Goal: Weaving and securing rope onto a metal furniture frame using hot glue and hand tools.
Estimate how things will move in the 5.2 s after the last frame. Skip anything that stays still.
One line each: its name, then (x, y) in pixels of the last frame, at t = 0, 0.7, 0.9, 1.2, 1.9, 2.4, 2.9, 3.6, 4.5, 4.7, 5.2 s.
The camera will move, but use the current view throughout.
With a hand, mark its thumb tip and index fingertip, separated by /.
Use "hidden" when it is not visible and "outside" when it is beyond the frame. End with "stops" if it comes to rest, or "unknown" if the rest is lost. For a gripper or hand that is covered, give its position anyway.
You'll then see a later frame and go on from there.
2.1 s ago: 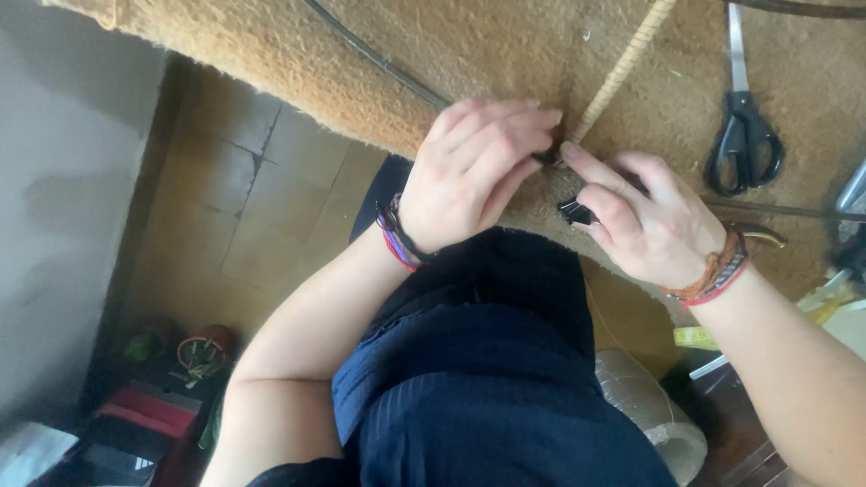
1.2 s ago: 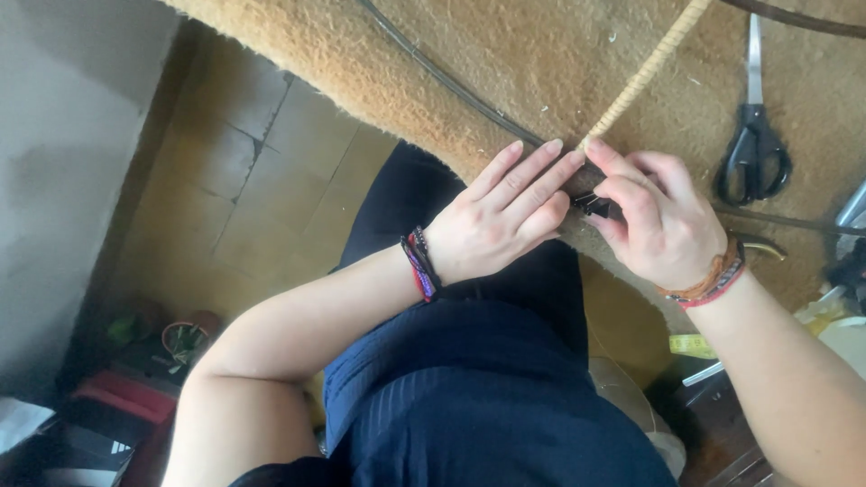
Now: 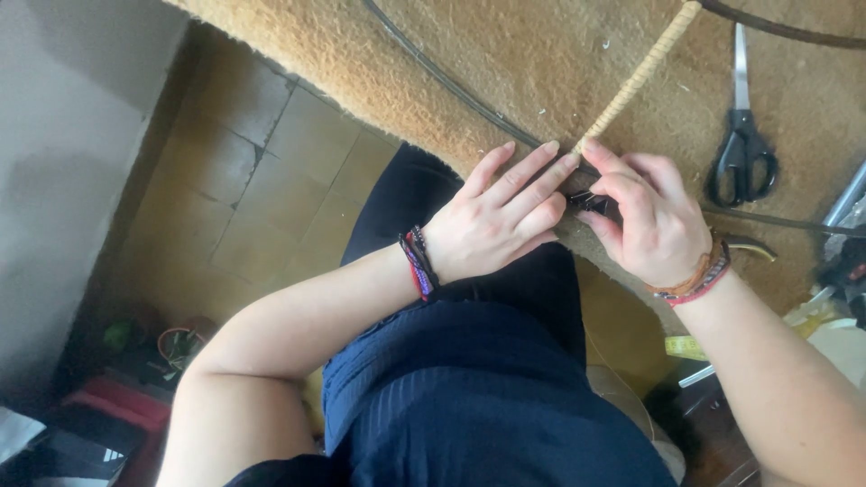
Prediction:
black binder clip: (587, 203) (600, 209) (599, 222) (596, 236) (599, 237) (602, 236) (598, 233) (606, 159) (586, 161) (576, 156) (576, 155)
left hand: (566, 227)/(556, 198) (520, 214)/(489, 179) (485, 188)/(478, 184) (472, 168)/(498, 190) (503, 167)/(527, 189) (536, 184)/(518, 201) (547, 207)/(564, 172) (541, 201)/(566, 167) (525, 195)/(566, 169) (543, 201)/(566, 167) (545, 202)/(566, 167)
right hand: (581, 211)/(597, 187) (577, 211)/(597, 188) (574, 214)/(597, 189) (574, 215)/(598, 191) (573, 214)/(595, 193) (575, 214)/(598, 192) (573, 216)/(596, 191) (619, 165)/(629, 149) (608, 160)/(621, 149) (602, 156)/(613, 147) (594, 156)/(609, 146)

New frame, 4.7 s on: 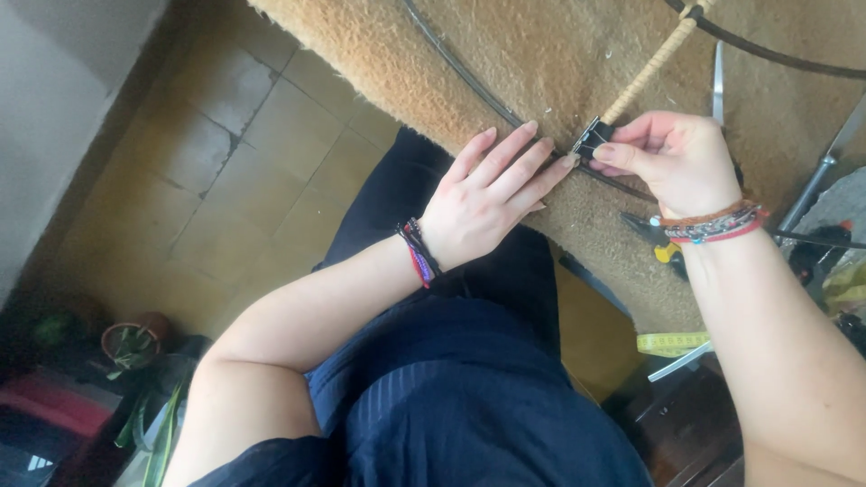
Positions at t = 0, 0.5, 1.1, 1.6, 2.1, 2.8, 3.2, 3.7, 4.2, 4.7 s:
black binder clip: (593, 139) (592, 138) (595, 137) outside stops
round metal frame with rope-wrapped spokes: (647, 73) (647, 73) (647, 73) (684, 12) outside (752, 96) (712, 74) (745, 69) stops
left hand: (543, 192)/(569, 159) (545, 193)/(569, 158) (538, 194)/(571, 160) (525, 200)/(541, 161) (490, 186)/(473, 178) (504, 170)/(469, 195) (570, 187)/(544, 199) (578, 199)/(594, 195) (610, 237)/(651, 205) (614, 211)/(637, 197)
right hand: (596, 155)/(606, 147) (590, 154)/(603, 146) (612, 150)/(618, 147) (628, 194)/(653, 209) (509, 124)/(531, 140) (449, 49)/(467, 69) (438, 38)/(449, 28) (609, 161)/(610, 139) (652, 159)/(664, 130) (778, 358)/(789, 354)

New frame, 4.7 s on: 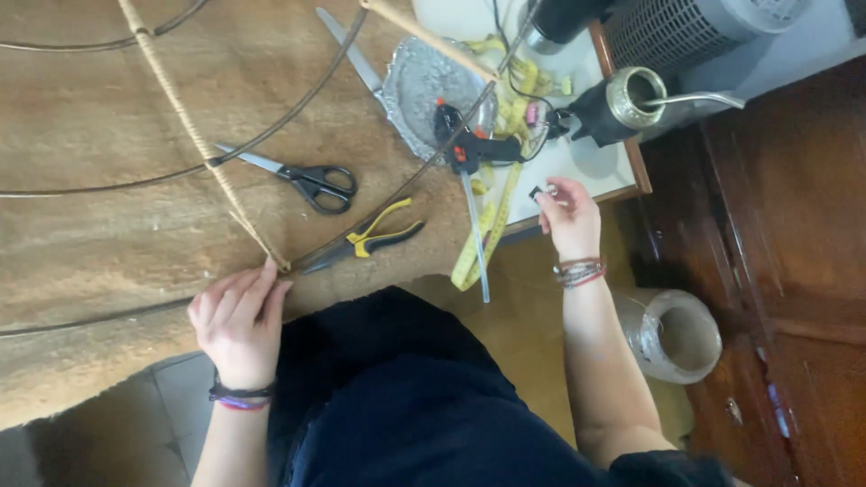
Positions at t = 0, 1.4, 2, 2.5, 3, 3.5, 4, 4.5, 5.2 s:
black-handled scissors: (298, 176) (347, 232) (291, 257) (296, 253) (335, 161) (327, 137) (333, 149) stops
short piece of beige rope: hidden hidden hidden hidden (123, 221) (123, 221) (106, 226) hidden hidden
left hand: (287, 279)/(274, 265) (258, 281)/(247, 283) (254, 285)/(246, 283) (266, 284)/(246, 281) (265, 279)/(243, 273) (264, 283)/(240, 272) (275, 282)/(253, 291) (285, 274)/(255, 268) (283, 277)/(239, 257)
right hand: (541, 195)/(547, 183) (382, 265)/(374, 213) (322, 292)/(327, 241) (319, 287)/(326, 244) (351, 206)/(352, 149) (345, 129)/(325, 86) (195, 250)/(103, 233) (521, 219)/(514, 174) (403, 262)/(370, 232)

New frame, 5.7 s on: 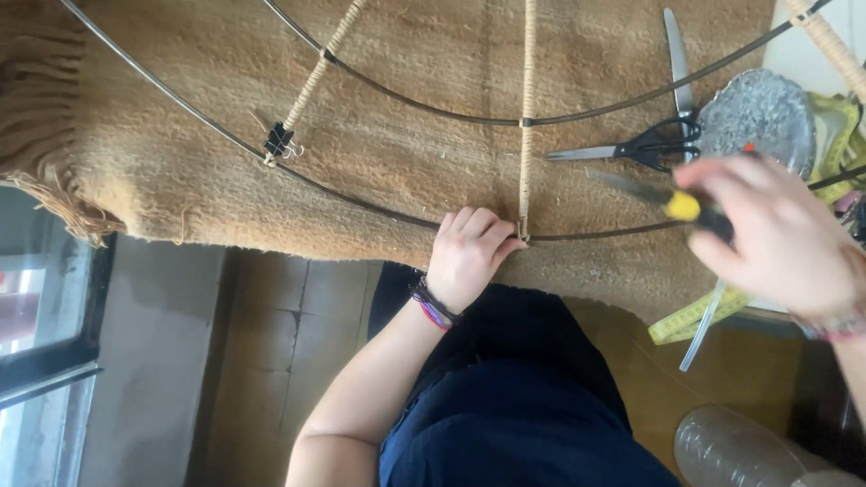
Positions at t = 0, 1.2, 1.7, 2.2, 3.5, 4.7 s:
round metal frame with rope-wrapped spokes: (526, 123) (430, 109) (442, 119) stops
yellow and black pliers: (683, 206) (430, 4) (537, 156) (508, 211) stops
left hand: (524, 241)/(509, 236) (443, 235)/(423, 234) (449, 234)/(429, 215) (451, 238)/(431, 214) (449, 237)/(442, 217) (451, 234)/(445, 214)
right hand: (695, 221)/(679, 177) (426, 69)/(409, 36) (546, 160)/(545, 150) (535, 198)/(518, 185) (535, 205)/(528, 198) (533, 207)/(523, 195)

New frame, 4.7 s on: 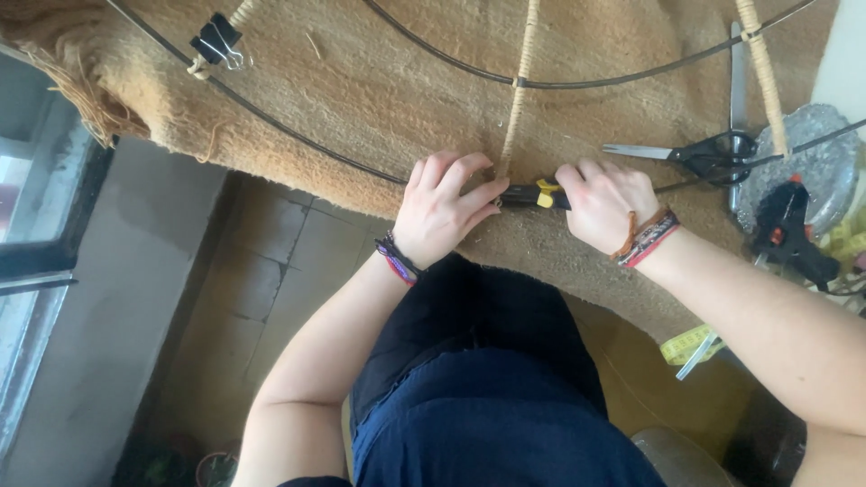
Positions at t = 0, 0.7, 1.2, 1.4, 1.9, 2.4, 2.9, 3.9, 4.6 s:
round metal frame with rope-wrapped spokes: (521, 82) (519, 83) (516, 82) (499, 84) (493, 83) (518, 84) (530, 90) (544, 92) (545, 89)
yellow and black pliers: (547, 195) (548, 198) (602, 243) (609, 244) stops
black and orange hot glue gun: (785, 230) (785, 230) (785, 230) (785, 230) (796, 217) (822, 237) (620, 168) (596, 194) (585, 194)
left hand: (502, 205)/(500, 183) (506, 208)/(492, 164) (503, 204)/(479, 202) (498, 207)/(479, 203) (503, 203)/(485, 202) (508, 199)/(490, 195) (487, 195)/(492, 199) (477, 200)/(491, 205) (474, 199)/(491, 199)
right hand: (577, 197)/(570, 183) (579, 201)/(572, 185) (614, 262)/(623, 222) (677, 247)/(690, 222) (805, 261)/(835, 230) (813, 246)/(814, 243) (629, 188)/(619, 196) (607, 208)/(604, 179) (591, 207)/(588, 199)

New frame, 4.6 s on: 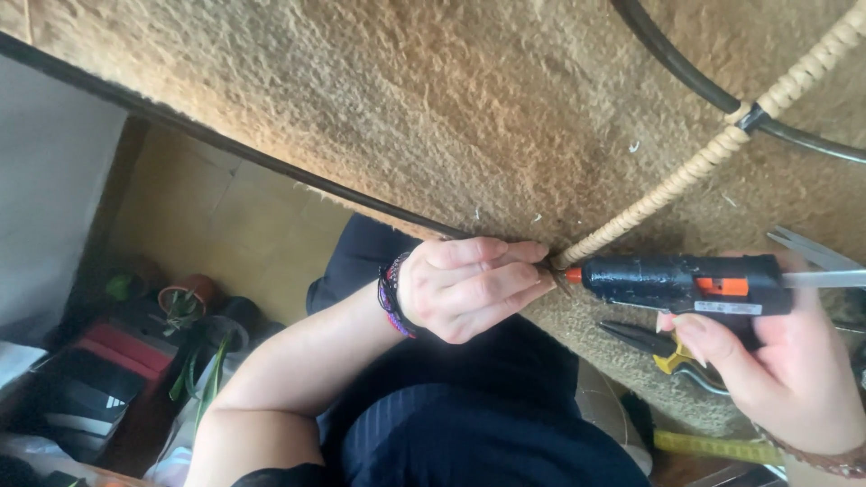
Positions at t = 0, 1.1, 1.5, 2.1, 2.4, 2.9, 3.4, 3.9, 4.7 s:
black and orange hot glue gun: (685, 285) (683, 291) (685, 292) (686, 292) (697, 300) (777, 390) (722, 357) (721, 304) (704, 288)
left hand: (521, 281)/(549, 283) (515, 281)/(542, 281) (516, 281)/(542, 283) (515, 279)/(543, 282) (522, 286)/(541, 287) outside (865, 405)/(857, 376) (654, 270)/(726, 248) (553, 280)/(563, 280)
right hand: (684, 315)/(683, 288) (687, 326)/(690, 300) (683, 323)/(692, 285) (681, 326)/(691, 301) (686, 324)/(695, 356) (734, 360)/(724, 382) (708, 374)/(726, 406) (715, 333)/(714, 373) (695, 313)/(681, 327)

